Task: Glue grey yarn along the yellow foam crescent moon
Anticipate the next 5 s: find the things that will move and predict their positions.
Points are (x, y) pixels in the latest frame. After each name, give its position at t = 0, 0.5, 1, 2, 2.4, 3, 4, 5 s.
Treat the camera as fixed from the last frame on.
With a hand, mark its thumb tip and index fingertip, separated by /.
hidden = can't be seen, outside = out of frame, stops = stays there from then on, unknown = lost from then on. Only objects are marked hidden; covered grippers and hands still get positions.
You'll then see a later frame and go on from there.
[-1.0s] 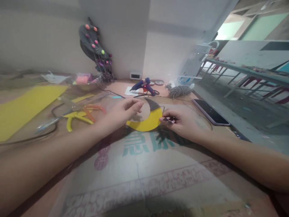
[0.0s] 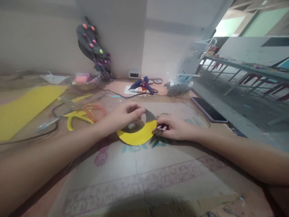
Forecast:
yellow foam crescent moon with grey yarn: (145, 132) (143, 125) (136, 118) (143, 126) (145, 128) (145, 127) (144, 129) (146, 135)
small thread snips: (160, 128) (166, 112) (169, 119) (158, 107) (160, 111) (159, 111) (159, 113) (154, 117)
left hand: (146, 110)/(144, 115) (141, 104)/(137, 113) (132, 97)/(128, 106) (140, 103)/(138, 113) (143, 109)/(139, 118) (141, 106)/(137, 117) (141, 108)/(139, 118) (143, 112)/(137, 122)
right hand: (155, 132)/(154, 133) (157, 118)/(160, 129) (173, 127)/(181, 142) (146, 113)/(151, 117) (148, 114)/(151, 119) (149, 114)/(150, 120) (148, 115)/(151, 121) (153, 116)/(151, 115)

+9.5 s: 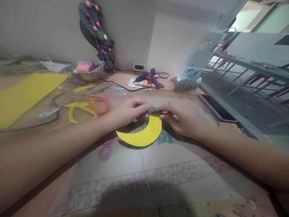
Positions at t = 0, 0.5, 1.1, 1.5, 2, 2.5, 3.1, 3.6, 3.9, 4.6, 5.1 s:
yellow foam crescent moon with grey yarn: (152, 130) (151, 129) (153, 130) (152, 125) (152, 116) (152, 116) (152, 116) (152, 116) (152, 116) (148, 120) (150, 119)
small thread snips: (160, 112) (159, 112) (164, 108) (161, 113) (163, 109) (163, 108) (163, 110) (160, 113) (161, 114) (159, 120) (161, 115)
left hand: (150, 107)/(144, 117) (150, 108)/(144, 117) (151, 107)/(144, 116) (148, 101)/(143, 111) (143, 92)/(139, 97) (153, 108)/(150, 110) (145, 96)/(144, 100) (150, 100)/(145, 108) (149, 103)/(149, 99) (148, 103)/(147, 105) (130, 87)/(129, 96)
right hand: (162, 114)/(159, 112) (162, 115)/(159, 112) (164, 112)/(161, 106) (159, 117)/(156, 111) (157, 113)/(153, 107) (157, 111)/(152, 105) (157, 114)/(152, 108) (156, 117)/(151, 111) (158, 118)/(152, 111) (158, 123)/(150, 118) (158, 118)/(152, 112)

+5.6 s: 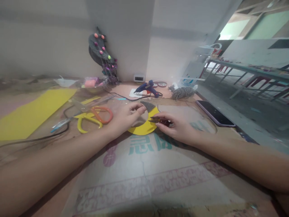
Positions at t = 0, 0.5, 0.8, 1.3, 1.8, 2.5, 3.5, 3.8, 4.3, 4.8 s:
yellow foam crescent moon with grey yarn: (149, 125) (149, 125) (149, 129) (152, 130) (156, 129) (155, 131) (156, 132) (157, 131) (164, 124) (160, 131)
small thread snips: (159, 121) (159, 121) (159, 122) (160, 117) (161, 113) (159, 115) (160, 114) (160, 112) (159, 112) (162, 114)
left hand: (146, 108)/(145, 114) (149, 109)/(145, 117) (149, 109)/(146, 116) (151, 116)/(151, 115) unknown
right hand: (156, 124)/(151, 119) (156, 125)/(151, 119) (155, 127)/(150, 121) (156, 123)/(152, 116) (157, 120)/(154, 113) (157, 122)/(153, 116) (157, 121)/(154, 116) (157, 121)/(154, 114) (156, 120)/(154, 114) (160, 117)/(154, 112)

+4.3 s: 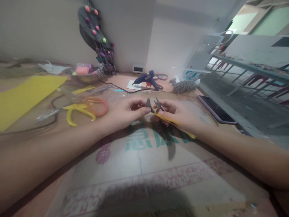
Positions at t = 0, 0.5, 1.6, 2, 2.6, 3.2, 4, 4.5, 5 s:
yellow foam crescent moon with grey yarn: (165, 119) (160, 127) (161, 130) (160, 129) (159, 131) (159, 130) (158, 131) (163, 119) (156, 118)
small thread snips: (160, 106) (163, 108) (159, 112) (158, 112) (158, 114) (158, 114) (157, 114) (170, 105) (169, 105)
left hand: (152, 109)/(151, 111) (150, 107)/(145, 116) (152, 108)/(146, 117) (151, 108)/(147, 116) (151, 109)/(145, 118) (151, 108)/(144, 117) (150, 109)/(146, 117) (149, 106)/(151, 109) (148, 103)/(147, 97)
right hand: (156, 114)/(154, 108) (162, 111)/(154, 106) (158, 116)/(152, 112) (158, 117)/(152, 112) (158, 117)/(152, 114) (158, 118)/(152, 113) (157, 117)/(152, 114) (158, 109)/(161, 110) (155, 112)/(156, 108)

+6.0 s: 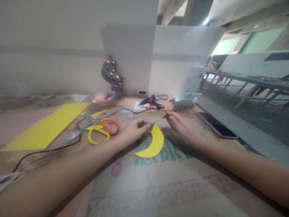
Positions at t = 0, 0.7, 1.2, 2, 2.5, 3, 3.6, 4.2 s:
yellow foam crescent moon with grey yarn: (157, 141) (158, 138) (158, 141) (154, 135) (156, 117) (160, 120) (152, 117) (146, 111)
small thread snips: (167, 114) (126, 115) stops
left hand: (152, 125)/(150, 127) (151, 123)/(150, 127) (152, 125)/(149, 129) (152, 124)/(149, 123) (155, 131)/(155, 126) (153, 127)/(155, 124) (152, 126)/(152, 126) (148, 118)/(145, 119)
right hand: (167, 118)/(163, 119) (139, 104)/(135, 102) (157, 125)/(157, 127) (153, 137)/(153, 138) (152, 139)/(151, 137) (152, 140)/(151, 137) (152, 142)/(151, 140) (159, 124)/(153, 122)

